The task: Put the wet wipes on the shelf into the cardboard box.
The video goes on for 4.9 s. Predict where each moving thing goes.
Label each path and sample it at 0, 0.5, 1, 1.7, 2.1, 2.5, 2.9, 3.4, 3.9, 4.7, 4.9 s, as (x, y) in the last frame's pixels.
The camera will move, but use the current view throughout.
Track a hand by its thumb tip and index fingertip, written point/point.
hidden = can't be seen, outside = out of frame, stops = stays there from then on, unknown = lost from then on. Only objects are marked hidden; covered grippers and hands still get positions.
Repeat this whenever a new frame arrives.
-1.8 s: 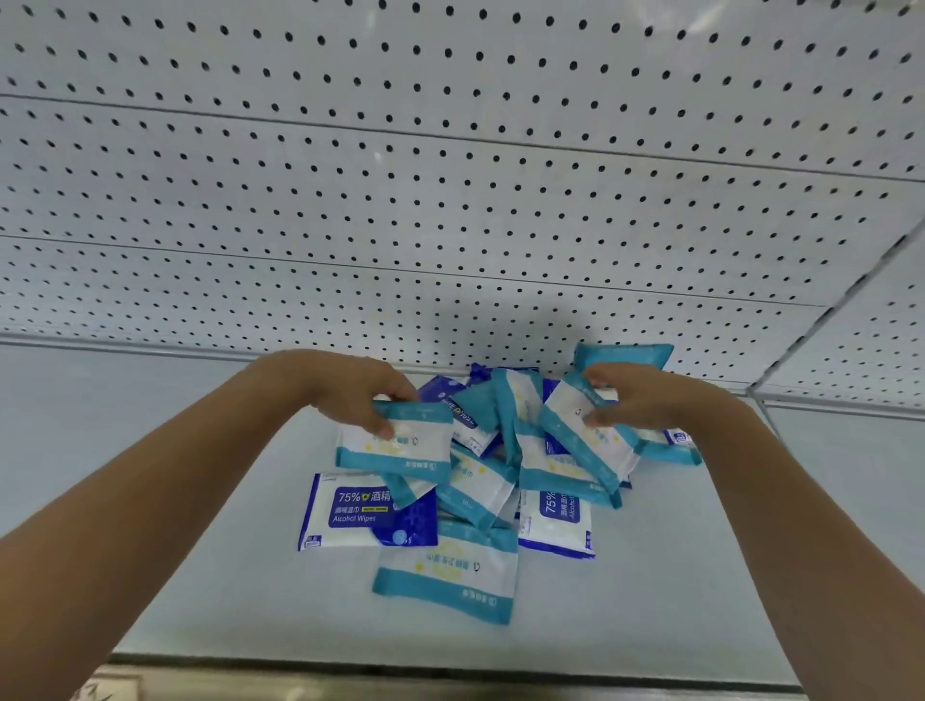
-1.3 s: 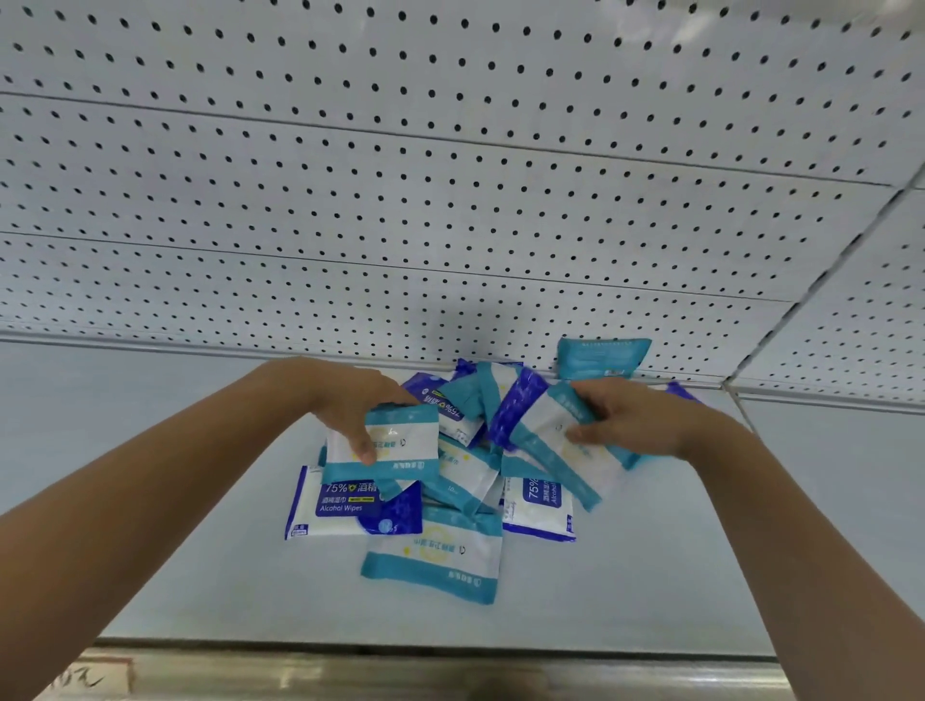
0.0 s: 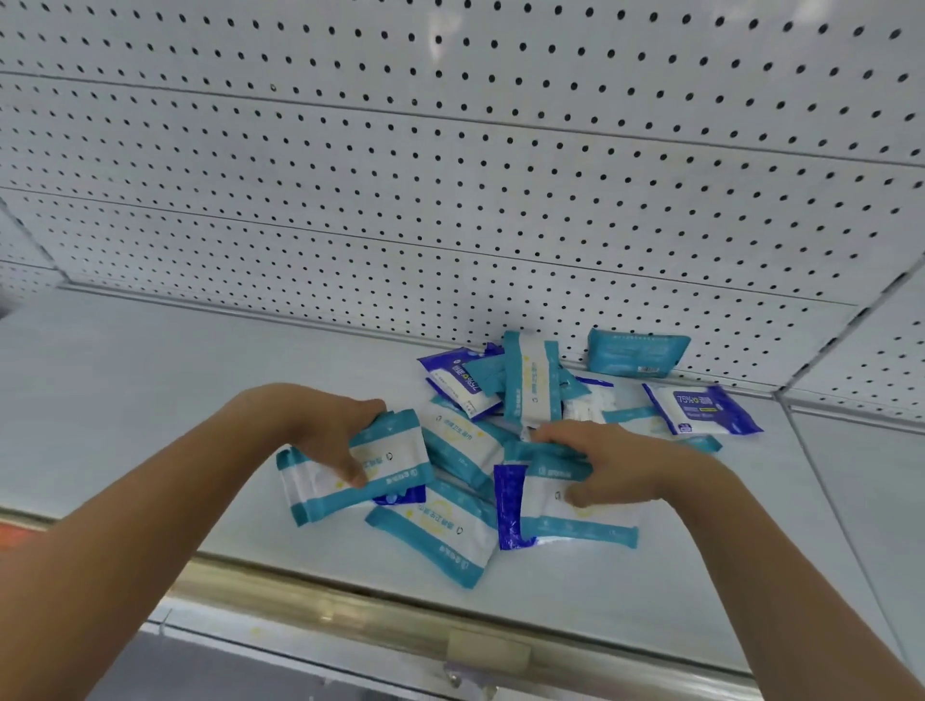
bunch of teal and blue wipe packs: (357, 465) (358, 436) (366, 418) outside hidden hidden hidden hidden hidden outside outside
bunch of teal and blue wipe packs: (564, 499) (576, 473) (568, 518) outside hidden hidden hidden hidden hidden outside outside
left hand: (365, 488)/(378, 433) (355, 451)/(368, 399) (348, 447)/(357, 379) outside unknown
right hand: (567, 493)/(529, 439) (583, 464)/(574, 410) (564, 524)/(591, 462) outside unknown

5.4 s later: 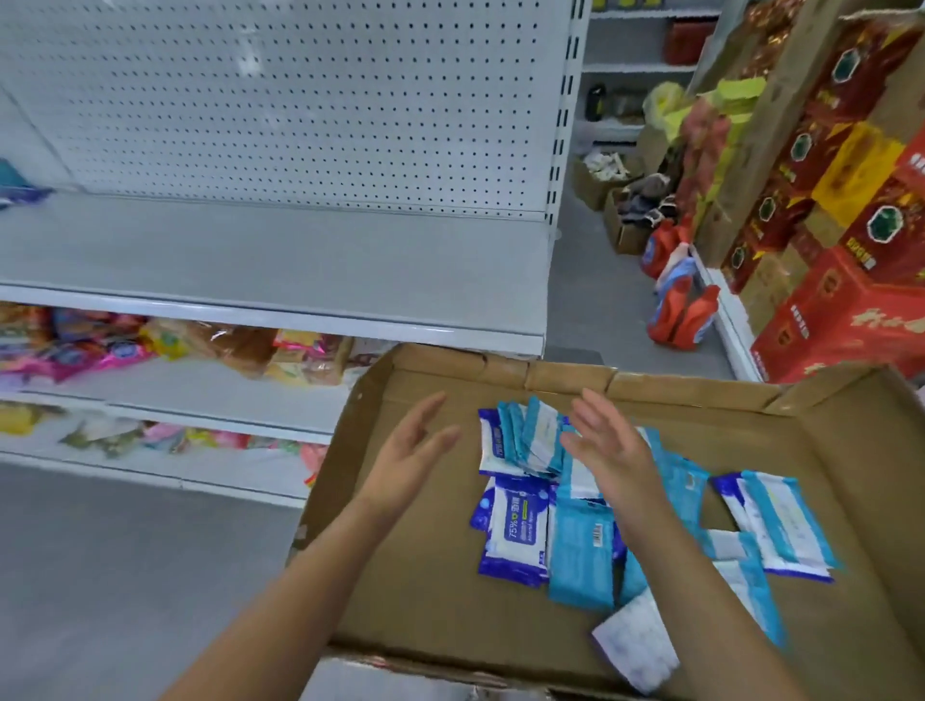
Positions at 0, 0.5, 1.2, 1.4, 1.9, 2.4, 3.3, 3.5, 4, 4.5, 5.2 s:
left hand: (462, 424)/(445, 388) (210, 450)/(208, 409) (7, 418)/(4, 395) outside outside outside outside outside outside outside outside
right hand: (558, 436)/(577, 390) (296, 441)/(308, 385) (55, 395)/(72, 362) (22, 348)/(36, 321) outside outside outside outside outside outside outside

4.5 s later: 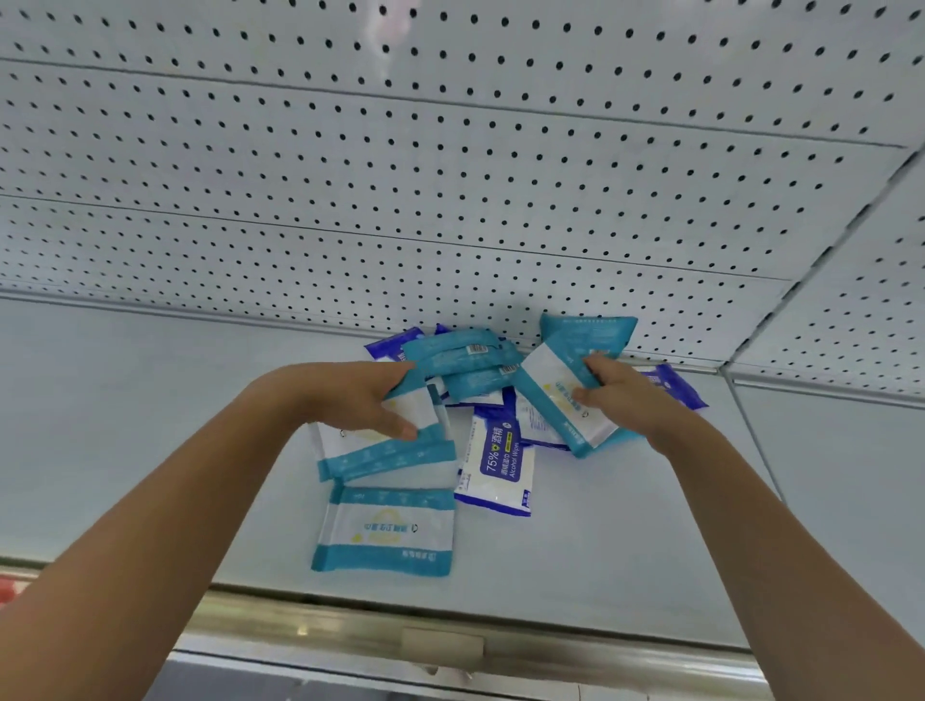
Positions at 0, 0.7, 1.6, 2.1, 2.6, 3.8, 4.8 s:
bunch of teal wipe packs: (384, 434) (362, 543) (488, 425) (724, 574) outside hidden outside
small stack of teal wipe packs: (567, 393) (635, 416) (657, 406) outside hidden hidden hidden
left hand: (418, 436)/(420, 399) (400, 551)/(402, 497) (501, 395)/(495, 377) (739, 565)/(741, 528) outside unknown
right hand: (569, 391)/(568, 368) (630, 404)/(626, 394) (661, 411)/(652, 381) outside unknown

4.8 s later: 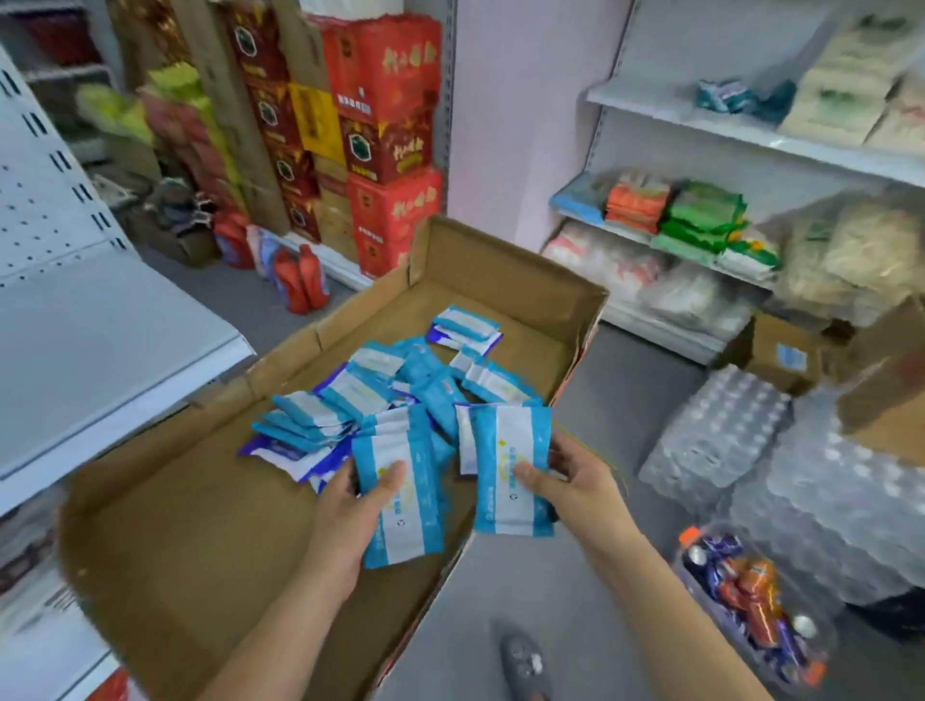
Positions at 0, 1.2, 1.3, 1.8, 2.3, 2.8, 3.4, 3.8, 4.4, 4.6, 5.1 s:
bunch of teal wipe packs: (399, 484) (390, 503) (390, 503) hidden hidden hidden hidden hidden hidden hidden hidden
small stack of teal wipe packs: (512, 468) (439, 458) (439, 458) hidden hidden hidden hidden hidden hidden hidden hidden
left hand: (407, 466)/(393, 450) outside outside unknown
right hand: (513, 468)/(521, 436) outside outside unknown

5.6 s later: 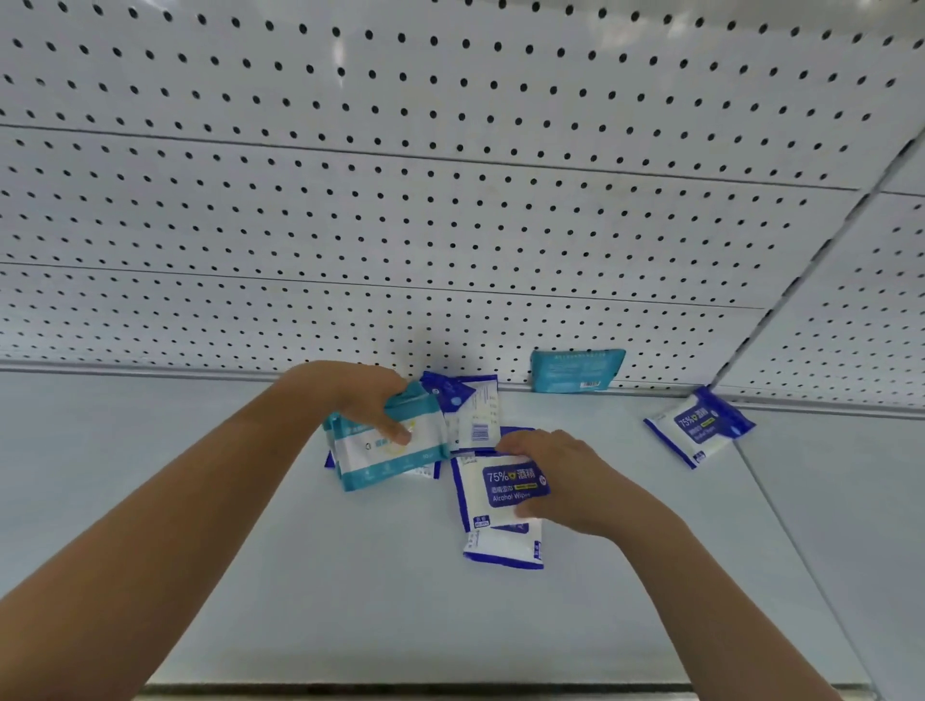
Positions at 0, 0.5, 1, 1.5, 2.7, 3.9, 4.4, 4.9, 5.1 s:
bunch of teal packs with a blue wipe pack: (386, 437) (374, 411) (410, 418) (409, 449) outside hidden hidden outside outside
bunch of blue alcohol wipe packs: (499, 489) (505, 522) (552, 545) (573, 504) hidden hidden hidden hidden outside
left hand: (408, 439)/(402, 414) (388, 398)/(384, 399) (437, 406)/(404, 393) (437, 424)/(416, 412) outside unknown
right hand: (509, 509)/(494, 445) (505, 515)/(474, 476) (522, 539)/(516, 473) (577, 488)/(570, 461) unknown

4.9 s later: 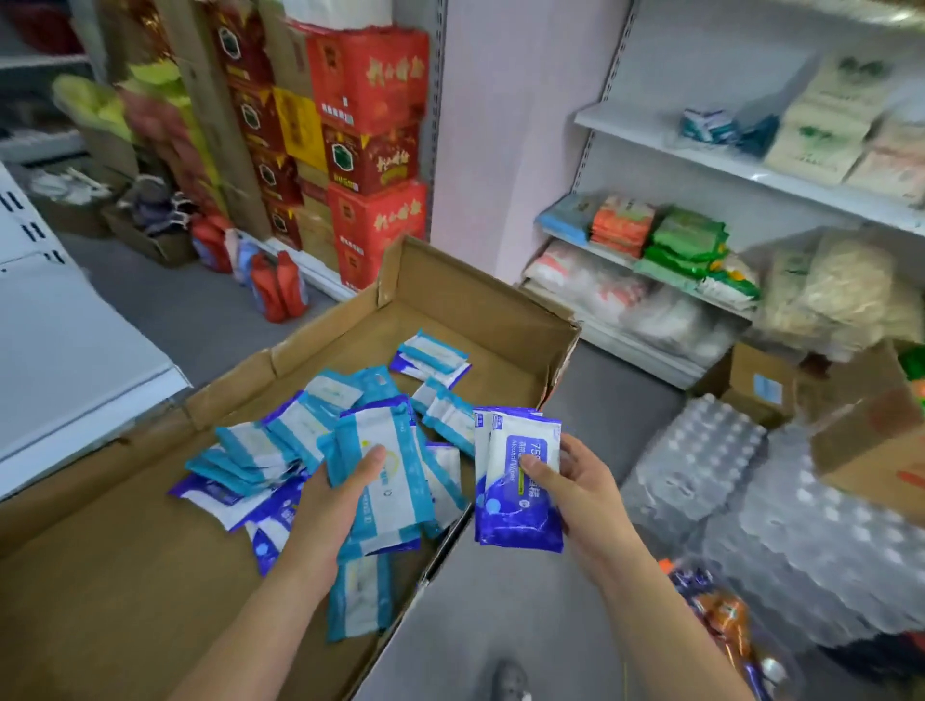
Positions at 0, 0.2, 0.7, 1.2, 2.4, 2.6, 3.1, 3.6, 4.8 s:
bunch of teal packs with a blue wipe pack: (379, 478) (385, 435) (375, 387) (352, 370) hidden hidden hidden hidden hidden
bunch of blue alcohol wipe packs: (519, 478) (507, 412) (453, 366) (428, 345) hidden hidden hidden hidden hidden
left hand: (384, 448)/(376, 443) (388, 407)/(378, 409) (375, 364)/(367, 375) (327, 360)/(291, 361) unknown
right hand: (520, 456)/(534, 435) (507, 393)/(515, 376) (452, 357)/(449, 344) (412, 325)/(403, 300) unknown

